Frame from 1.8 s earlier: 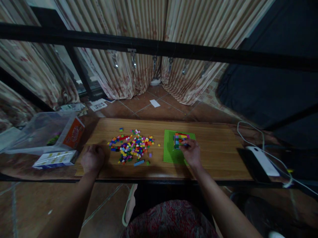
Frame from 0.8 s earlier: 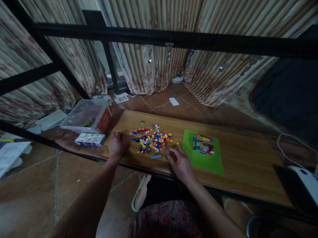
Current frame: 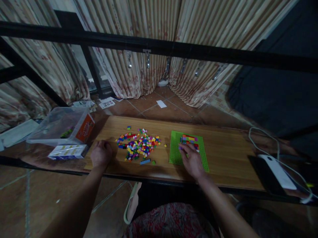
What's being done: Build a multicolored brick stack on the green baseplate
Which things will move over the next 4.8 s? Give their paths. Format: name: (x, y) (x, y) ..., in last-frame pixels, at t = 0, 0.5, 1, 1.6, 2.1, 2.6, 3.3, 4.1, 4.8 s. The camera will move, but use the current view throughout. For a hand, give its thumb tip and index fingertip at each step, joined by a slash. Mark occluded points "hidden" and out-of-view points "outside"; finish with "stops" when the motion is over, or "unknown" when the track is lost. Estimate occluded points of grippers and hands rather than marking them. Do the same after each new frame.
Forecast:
right hand: (181, 150)/(177, 145) (185, 149)/(182, 148) (188, 153)/(183, 147) (193, 138)/(192, 134) (168, 145)/(168, 136) (147, 140)/(147, 135) (136, 164)/(144, 146) (133, 138)/(133, 136) (132, 141)/(131, 141)

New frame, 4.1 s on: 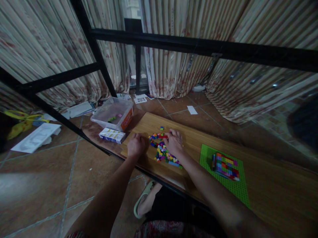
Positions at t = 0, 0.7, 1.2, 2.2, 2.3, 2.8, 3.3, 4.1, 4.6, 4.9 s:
long red brick: (162, 137) (162, 136) (161, 136) (182, 146) (184, 148) (188, 149) stops
small white brick: hidden hidden hidden hidden hidden hidden hidden (173, 150) (187, 150) (226, 153)
right hand: (165, 138)/(164, 136) (164, 141)/(163, 140) (163, 139)/(162, 139) (180, 144)/(178, 143) (183, 146)/(180, 146) (178, 149)/(175, 149) (173, 148)/(170, 150) (173, 149)/(171, 150) (188, 150)/(183, 151) (227, 154)/(223, 154)

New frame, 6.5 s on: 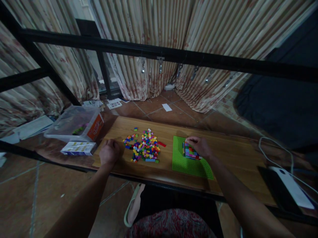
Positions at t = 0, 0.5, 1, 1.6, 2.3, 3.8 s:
small white brick: hidden hidden (153, 157) (163, 152) (191, 142) (189, 141)
right hand: (187, 141)/(186, 141) (171, 153)/(168, 151) (153, 158)/(151, 157) (164, 153)/(162, 152) (193, 142)/(190, 138) (190, 141)/(188, 139)

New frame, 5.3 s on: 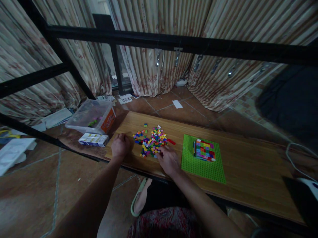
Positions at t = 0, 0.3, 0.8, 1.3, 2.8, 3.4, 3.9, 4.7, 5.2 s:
small white brick: hidden (158, 152) (188, 151) (203, 143) (200, 141) stops
right hand: (157, 152)/(157, 153) (158, 152)/(155, 154) (188, 152)/(185, 149) (204, 141)/(200, 142) (201, 143)/(198, 141) (198, 147)/(196, 141) (198, 148)/(196, 141) (200, 141)/(196, 140) (199, 141)/(197, 141)

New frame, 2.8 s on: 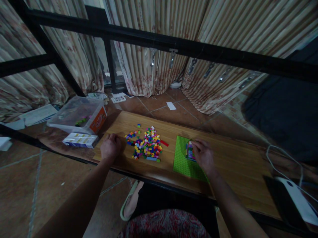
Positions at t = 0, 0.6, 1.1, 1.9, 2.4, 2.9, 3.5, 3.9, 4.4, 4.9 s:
right hand: (193, 145)/(190, 143) (190, 149)/(188, 143) (190, 151)/(188, 144) (192, 143)/(189, 142) (191, 143)/(189, 143) (165, 156)/(163, 155) (145, 158)/(143, 160) (135, 160)/(137, 158) (138, 161)/(141, 160) (139, 160)/(140, 161)

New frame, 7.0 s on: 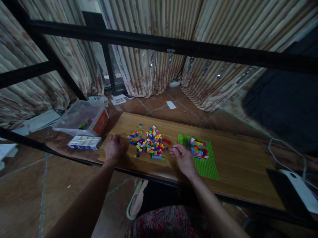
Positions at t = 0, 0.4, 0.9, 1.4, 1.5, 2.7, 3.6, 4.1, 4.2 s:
small pale brick: (173, 149) (202, 143) (199, 141) (195, 140) stops
right hand: (174, 148)/(172, 148) (201, 142)/(199, 143) (199, 141)/(197, 142) (195, 140)/(193, 141) (194, 140)/(193, 141) (194, 138)/(193, 140) (197, 135)/(193, 139) (192, 138)/(193, 143) (193, 138)/(193, 143)

